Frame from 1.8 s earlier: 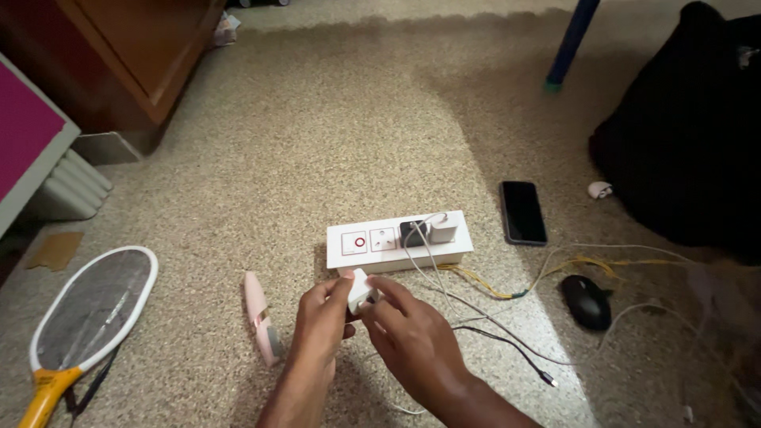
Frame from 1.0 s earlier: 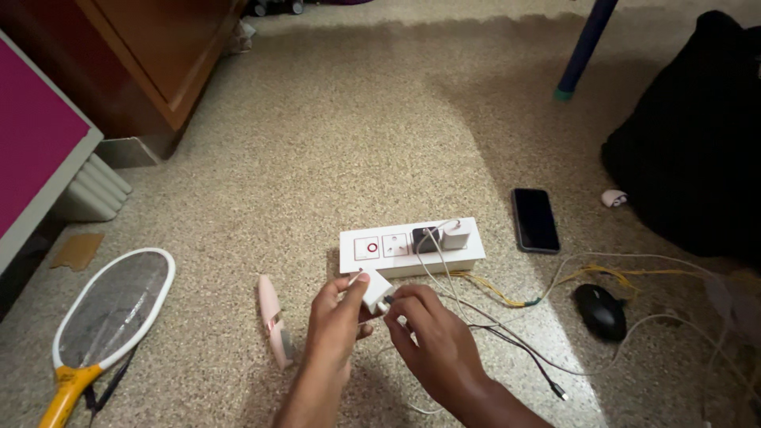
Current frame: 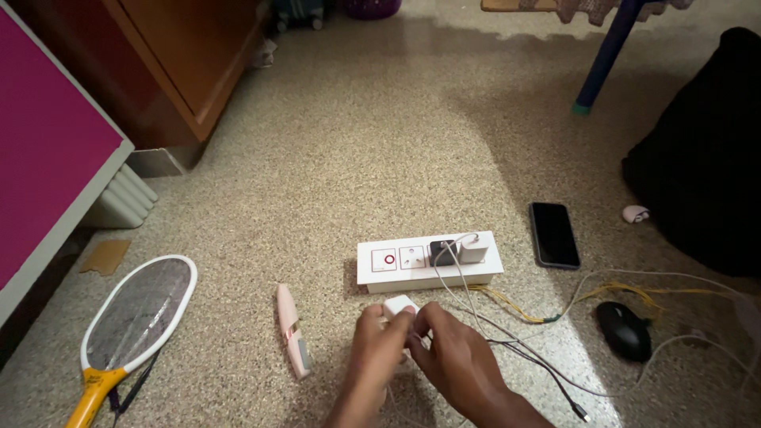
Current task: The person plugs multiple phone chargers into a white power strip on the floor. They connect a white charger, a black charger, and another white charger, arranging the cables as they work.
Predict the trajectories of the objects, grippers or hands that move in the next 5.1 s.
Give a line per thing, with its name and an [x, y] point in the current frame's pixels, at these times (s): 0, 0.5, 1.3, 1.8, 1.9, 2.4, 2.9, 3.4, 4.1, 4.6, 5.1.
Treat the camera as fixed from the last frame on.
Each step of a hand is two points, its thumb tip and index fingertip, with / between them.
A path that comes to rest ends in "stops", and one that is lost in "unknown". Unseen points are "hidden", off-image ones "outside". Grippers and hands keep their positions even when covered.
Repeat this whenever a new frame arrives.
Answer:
white charger with orange logo: [400, 308] [390, 303] [394, 298] [396, 293] [398, 294] [401, 288] [402, 295] [402, 294] [404, 295] [400, 298] [396, 298]
black charging cable: [518, 348] [511, 356] [507, 360] [446, 359] [446, 361] [510, 373] [519, 362] [529, 371] [450, 368] [525, 355] [531, 356]
short white charging cable: outside outside outside outside outside outside [429, 427] outside [434, 425] hidden hidden
left hand: [407, 310]/[397, 314] [383, 297]/[383, 298] [387, 291]/[379, 288] [391, 294]/[389, 293] [390, 293]/[389, 299] [396, 292]/[388, 285] [395, 293]/[395, 294] [400, 297]/[390, 291] [404, 295]/[401, 288] [398, 294]/[401, 298] [397, 295]/[404, 303]
right hand: [412, 342]/[423, 326] [402, 336]/[409, 320] [406, 333]/[415, 303] [418, 318]/[423, 287] [416, 319]/[423, 288] [417, 326]/[420, 295] [413, 322]/[419, 295] [418, 327]/[431, 318] [420, 317]/[420, 333] [423, 324]/[434, 327] [415, 332]/[418, 295]

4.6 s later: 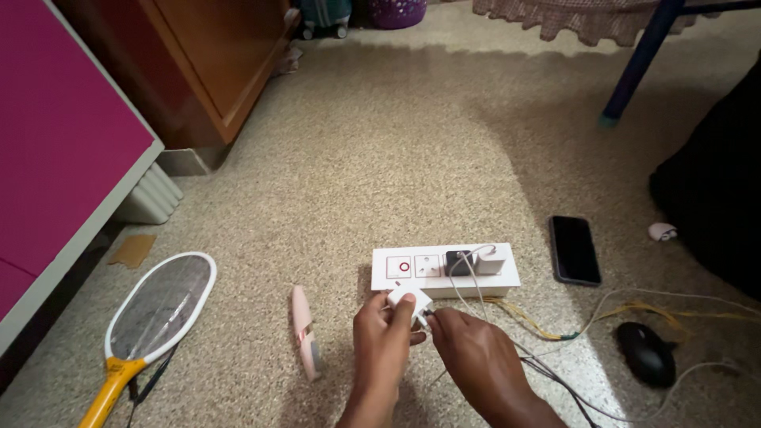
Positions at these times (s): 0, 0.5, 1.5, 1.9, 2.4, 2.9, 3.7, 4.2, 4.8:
white charger with orange logo: [410, 301] [406, 301] [433, 251] [441, 227] [430, 247] [435, 247] [438, 255] [427, 256] [429, 257]
black charging cable: [535, 366] [541, 367] [484, 320] [483, 321] [482, 330] [475, 333] [477, 340] [477, 334] [473, 341]
left hand: [408, 297]/[411, 301] [407, 298]/[414, 307] [406, 302]/[410, 281] [410, 307]/[408, 273] [407, 307]/[407, 275] [407, 302]/[409, 273] [417, 269]/[412, 254] [413, 267]/[413, 254] [419, 274]/[411, 254]
right hand: [432, 328]/[442, 332] [424, 335]/[428, 299] [426, 258]/[430, 246] [435, 238]/[437, 226] [435, 254]/[433, 244] [436, 251]/[449, 245] [440, 256]/[452, 247] [437, 252]/[439, 248] [433, 260]/[439, 252]

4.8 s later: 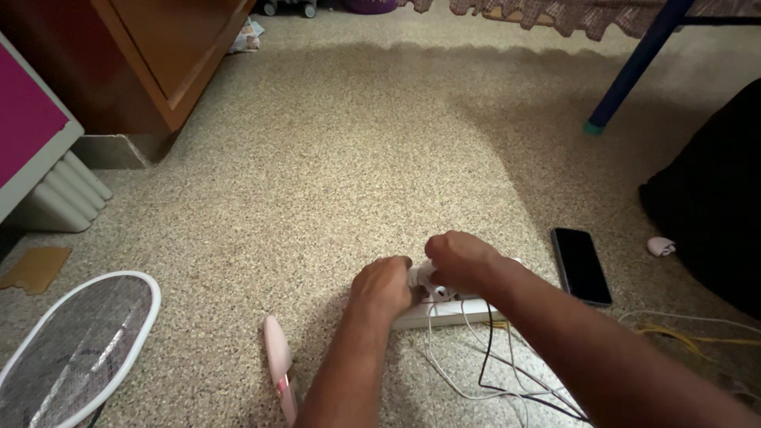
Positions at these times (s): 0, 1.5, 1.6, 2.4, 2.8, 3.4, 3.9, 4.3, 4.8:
white charger with orange logo: [428, 276] [432, 275] [433, 275] [435, 276] [444, 279] [497, 383] [496, 390] [495, 374] [487, 287]
black charging cable: [482, 378] [480, 382] [482, 383] [476, 385] [572, 381] [601, 417] [607, 421] [607, 421] [529, 401]
short white charging cable: [461, 395] [464, 403] [467, 403] [465, 398] hidden hidden hidden hidden [517, 423]
left hand: [419, 299]/[407, 273] [441, 316]/[411, 258] [444, 316]/[415, 255] [437, 304]/[419, 255] [428, 320]/[416, 277] [429, 295]/[411, 269] [438, 304]/[413, 273] [439, 303]/[417, 279] [427, 306]/[398, 268]
right hand: [433, 280]/[439, 270] [437, 277]/[449, 267] [436, 276]/[448, 267] [433, 267]/[450, 261] [445, 297]/[458, 268] [495, 402]/[503, 370] [498, 410]/[502, 377] [492, 394]/[502, 366] [493, 312]/[496, 281]

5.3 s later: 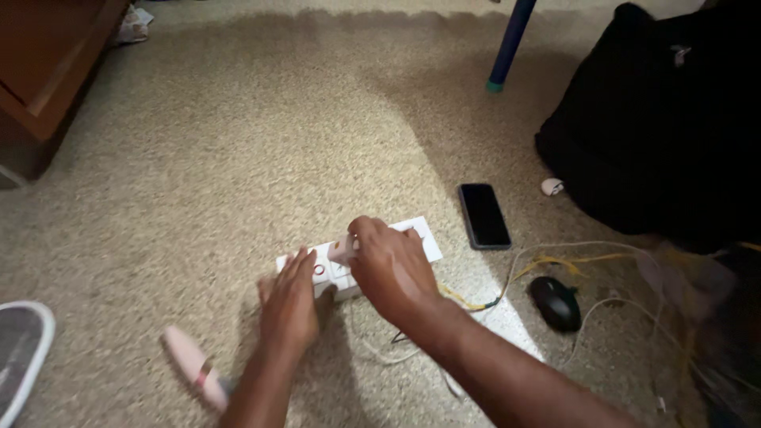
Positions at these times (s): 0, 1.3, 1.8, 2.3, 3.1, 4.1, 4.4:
white charger with orange logo: [344, 251] [313, 283] [330, 309] [330, 317] [334, 313] stops
black charging cable: [401, 338] [379, 354] [382, 384] [387, 396] [396, 391] [395, 383] [401, 382]
short white charging cable: [390, 360] [363, 381] [362, 406] [363, 422] [369, 417] [370, 411] [375, 410]
white cable with chunky plug: [612, 300] [612, 300] [612, 300] [597, 330] [573, 378] [579, 344] [533, 235]
thin grey-white charging cable: hidden [446, 326] [451, 338] [442, 339] [426, 340] stops
left hand: [334, 286]/[308, 248] [329, 302]/[319, 281] [332, 330]/[332, 306] [336, 340]/[328, 311] [340, 332]/[329, 316] [336, 329]/[326, 315] [335, 329]/[329, 305]
right hand: [352, 260]/[352, 242] [533, 383]/[514, 359] [493, 350]/[506, 359] [494, 377]/[489, 380] [607, 359]/[600, 347] [613, 305]/[611, 305] [561, 220]/[553, 216]

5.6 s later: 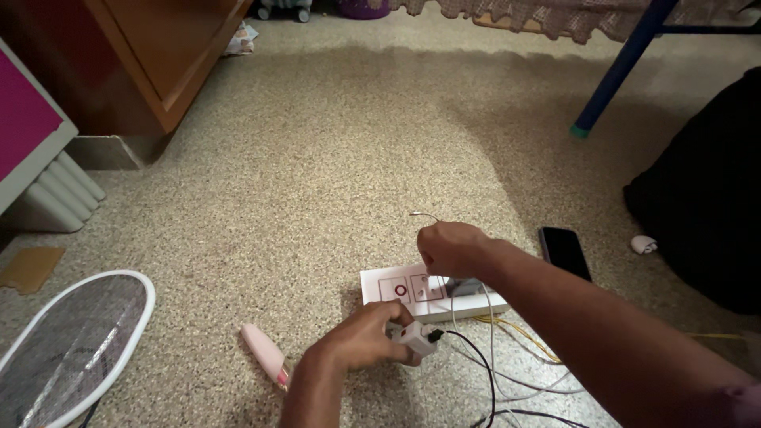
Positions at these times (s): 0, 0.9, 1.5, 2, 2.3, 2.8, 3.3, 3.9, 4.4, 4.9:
white charger with orange logo: [416, 339] [419, 340] [414, 338] [414, 339] [418, 338] [422, 335] [418, 335] [416, 334] [417, 316] [416, 311]
black charging cable: [492, 398] [493, 404] [489, 409] [489, 413] [492, 414] [495, 410] [492, 408] [491, 406] [475, 406] [473, 397]
short white charging cable: hidden hidden [411, 391] [411, 394] [412, 395] hidden hidden hidden outside [456, 420]
white cable with chunky plug: [453, 311] [456, 316] [453, 316] [454, 316] [456, 317] [459, 317] [454, 312] [453, 305] [494, 313] [696, 266]
left hand: [418, 365]/[409, 333] [414, 366]/[412, 330] [417, 365]/[415, 336] [418, 367]/[414, 334] [420, 363]/[413, 328] [421, 364]/[411, 327] [418, 361]/[413, 333] [417, 357]/[411, 331] [420, 336]/[409, 310] [426, 330]/[410, 306]
right hand: [434, 269]/[435, 265] [430, 268]/[430, 263] [415, 274]/[414, 267] [425, 268]/[425, 264] [429, 268]/[431, 264] [428, 276]/[427, 268] [432, 279]/[436, 266] [441, 243]/[440, 238] [476, 252]/[472, 255] [743, 177]/[749, 177]

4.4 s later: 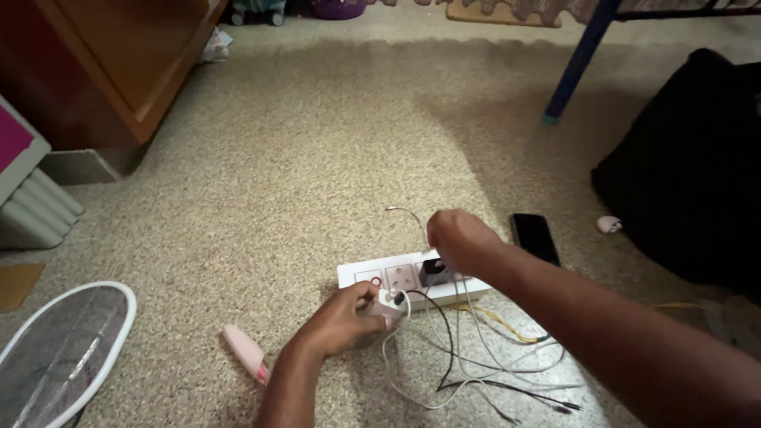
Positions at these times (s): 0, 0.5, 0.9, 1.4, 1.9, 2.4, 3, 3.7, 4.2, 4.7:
white charger with orange logo: [388, 304] [385, 299] [411, 284] [417, 267] [435, 266] [404, 266] [395, 278] stops
black charging cable: [444, 383] [441, 374] [466, 365] [457, 370] [474, 363] [461, 354] [458, 360] [459, 360] [455, 370] [455, 364]
short white charging cable: [422, 405] [426, 397] [446, 392] [477, 375] [477, 375] [455, 370] [454, 374] [454, 371] [453, 381] [451, 374]
white cable with chunky plug: [465, 297] [644, 238] [584, 267] stops
left hand: [390, 322]/[380, 299] [393, 316]/[381, 295] [421, 308]/[413, 288] [405, 286]/[403, 259] [382, 323]/[372, 282] [369, 314]/[365, 278] [373, 317]/[364, 280] [375, 318]/[365, 274] [389, 305]/[374, 275] [377, 310]/[357, 276]
right hand: [440, 240]/[437, 243] [673, 153]/[679, 153] [439, 282]/[434, 246] [430, 289]/[434, 269] [440, 281]/[439, 257] [409, 273]/[406, 265] [407, 272]/[400, 263] [406, 288]/[397, 261] [404, 276]/[404, 270] [403, 259]/[406, 271]

